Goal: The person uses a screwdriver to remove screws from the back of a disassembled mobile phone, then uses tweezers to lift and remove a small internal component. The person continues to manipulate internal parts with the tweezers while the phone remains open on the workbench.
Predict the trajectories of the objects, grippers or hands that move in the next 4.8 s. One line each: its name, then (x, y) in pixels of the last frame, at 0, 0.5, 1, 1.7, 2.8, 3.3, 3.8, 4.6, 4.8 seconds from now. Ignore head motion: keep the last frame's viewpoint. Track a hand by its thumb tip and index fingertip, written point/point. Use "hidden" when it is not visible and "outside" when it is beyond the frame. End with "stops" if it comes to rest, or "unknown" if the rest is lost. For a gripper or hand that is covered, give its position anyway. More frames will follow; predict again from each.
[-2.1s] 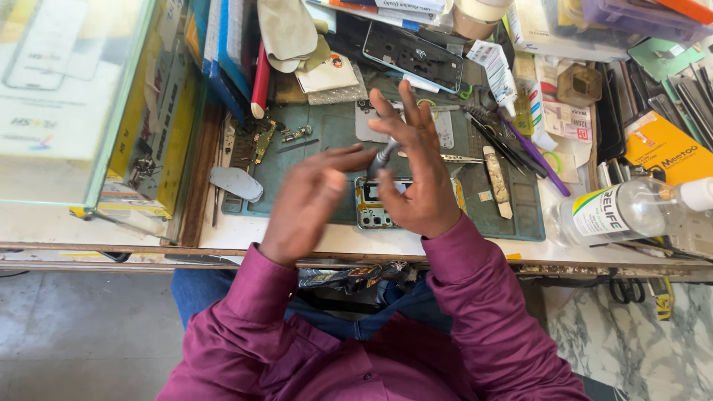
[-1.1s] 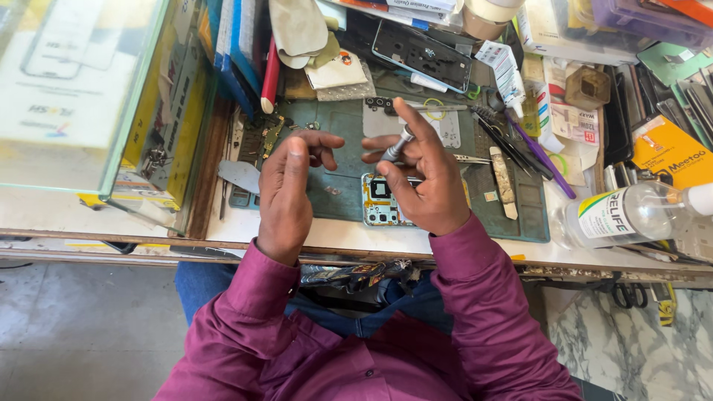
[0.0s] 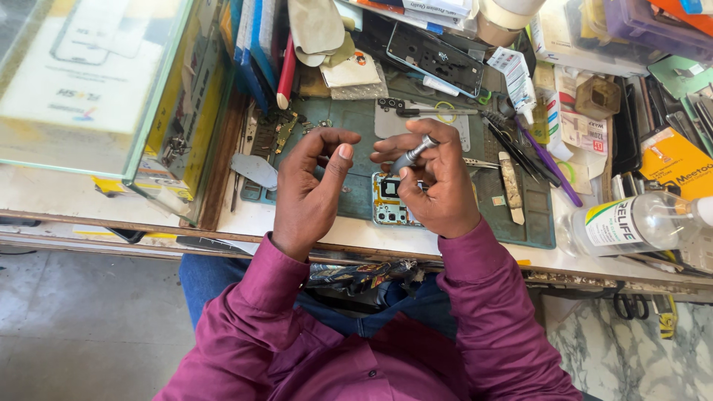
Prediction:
grey precision screwdriver: (409, 157) (408, 160) (407, 160) (405, 156) (508, 102) (410, 134) (402, 144) (398, 158) (394, 151)
left hand: (350, 148)/(355, 142) (379, 202)/(359, 187) (378, 204)/(362, 195) (378, 203)/(362, 193) (378, 204)/(362, 193) (378, 207)/(362, 196) (381, 204)/(365, 192) stops
right hand: (403, 173)/(412, 123) (406, 178)/(414, 140) (394, 170)/(407, 124) (392, 173)/(407, 123) (494, 94)/(506, 100) (392, 148)/(413, 95) (381, 160)/(398, 117) (375, 166)/(382, 128) (389, 161)/(386, 124)

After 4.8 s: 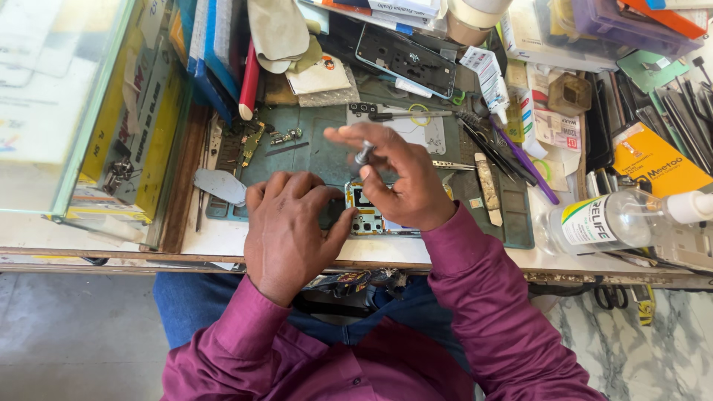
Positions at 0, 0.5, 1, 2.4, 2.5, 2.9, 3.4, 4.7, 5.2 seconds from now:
right hand: (359, 167)/(352, 130) (351, 171)/(350, 121) (363, 165)/(354, 108) (373, 162)/(357, 121) (361, 159)/(359, 119) (386, 161)/(352, 120) (391, 160)/(357, 124) (372, 159)/(360, 119) (364, 167)/(360, 125)

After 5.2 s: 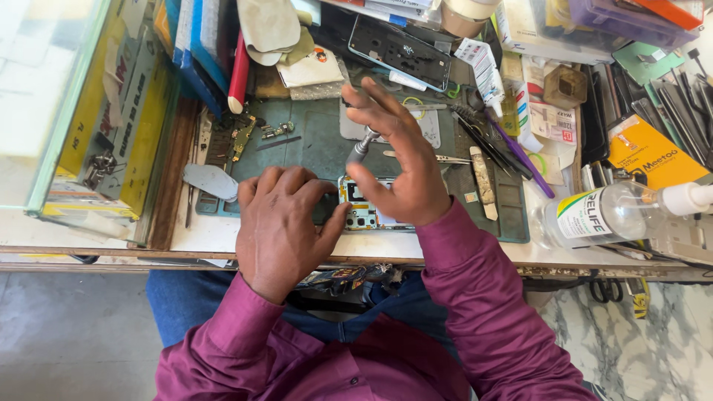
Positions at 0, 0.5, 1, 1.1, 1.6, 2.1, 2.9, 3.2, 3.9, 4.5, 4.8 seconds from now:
grey precision screwdriver: (360, 149) (362, 147) (362, 149) (366, 146) (433, 103) (467, 98) (341, 166) stops
silver metal tweezers: (443, 158) (443, 158) (443, 158) (443, 158) (443, 158) (443, 158) (443, 158) (429, 163) (430, 159) (457, 274) (424, 270)
left hand: (345, 208)/(331, 192) (345, 207)/(331, 193) (345, 208)/(329, 194) (344, 207)/(330, 194) (342, 209)/(328, 196) (340, 212)/(328, 197) (341, 211)/(324, 199) (331, 206)/(326, 196) (327, 207)/(327, 199) (331, 214)/(328, 195) (317, 284)/(318, 264)
right hand: (359, 162)/(354, 119) (354, 168)/(358, 99) (363, 166)/(358, 110) (366, 165)/(363, 107) (416, 106)/(435, 87) (454, 93)/(467, 92) (405, 152)/(407, 142) (451, 173)/(450, 160) (458, 165)/(452, 154) (426, 247)/(430, 247) (428, 283)/(408, 258)

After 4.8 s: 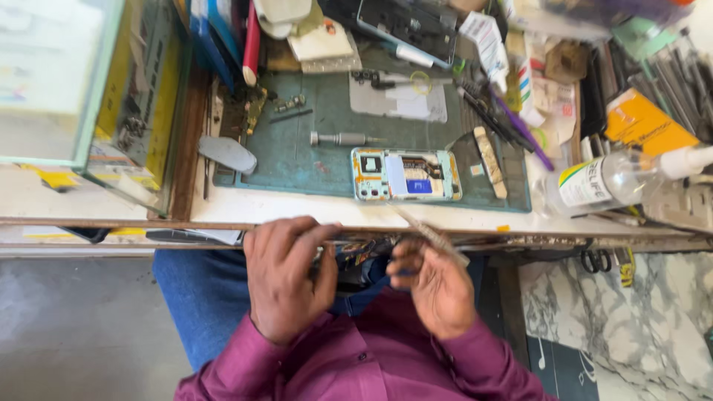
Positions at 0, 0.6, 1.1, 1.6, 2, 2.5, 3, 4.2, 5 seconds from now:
silver metal tweezers: (432, 236) (419, 232) (419, 226) (417, 222) (413, 232) (399, 239) (399, 241) (480, 143) (415, 229)
left hand: (331, 249)/(334, 228) (353, 215)/(341, 166) (363, 207)/(355, 165) stops
right hand: (434, 251)/(413, 229) (399, 231)/(403, 209) (396, 217)/(403, 200) (398, 213)/(401, 196) (391, 214)/(398, 202) (380, 216)/(391, 209) (378, 214)/(389, 212) (449, 131)/(455, 118) (389, 221)/(388, 205)

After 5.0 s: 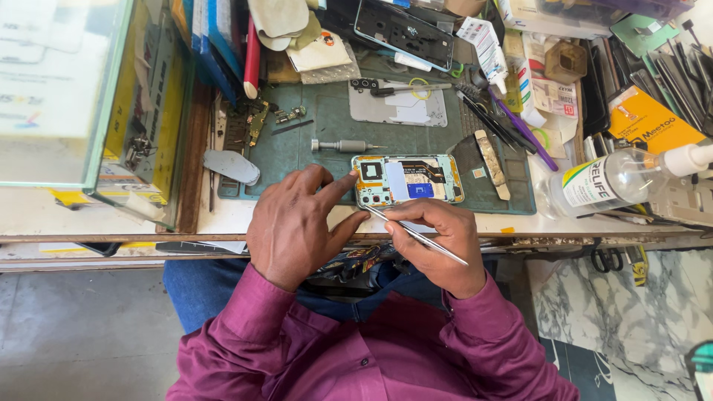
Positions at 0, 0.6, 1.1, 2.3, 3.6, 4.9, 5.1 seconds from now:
silver metal tweezers: (417, 235) (419, 225) (422, 221) (418, 217) (405, 240) (402, 236) (408, 231)
right hand: (390, 228)/(389, 213) (389, 220)/(386, 213) (392, 221)/(387, 212) (386, 212)/(385, 200) (377, 220)/(380, 203) (371, 211)/(380, 204) (378, 210)/(383, 202)

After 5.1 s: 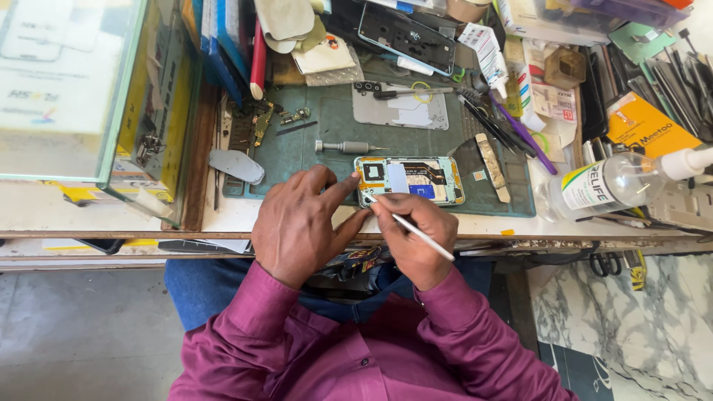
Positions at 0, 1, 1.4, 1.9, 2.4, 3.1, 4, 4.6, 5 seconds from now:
grey precision screwdriver: (351, 147) (351, 147) (351, 147) (351, 147) (351, 147) (351, 147) (357, 141) (460, 214) (404, 312)
silver metal tweezers: (411, 228) (559, 137) (501, 165) (503, 181) stops
opened light-blue phone with exposed internals: (409, 182) (409, 182) (410, 187) (408, 189) (411, 188) (373, 282) (366, 307) (370, 309) (374, 309)
left hand: (365, 214)/(355, 175) (364, 217)/(347, 169) (369, 221)/(349, 157) (369, 218)/(354, 157) (376, 225)/(369, 153) (288, 255)/(360, 199) (313, 251)/(374, 223) (328, 254)/(386, 232) (338, 256)/(386, 237)
right hand: (381, 210)/(385, 202) (509, 130)/(510, 152) (493, 166)/(508, 156) (418, 226)/(429, 159) (420, 217)/(421, 150) (373, 334)/(402, 263) (366, 153)/(377, 133) (498, 177)/(485, 175) (382, 289)/(376, 263)

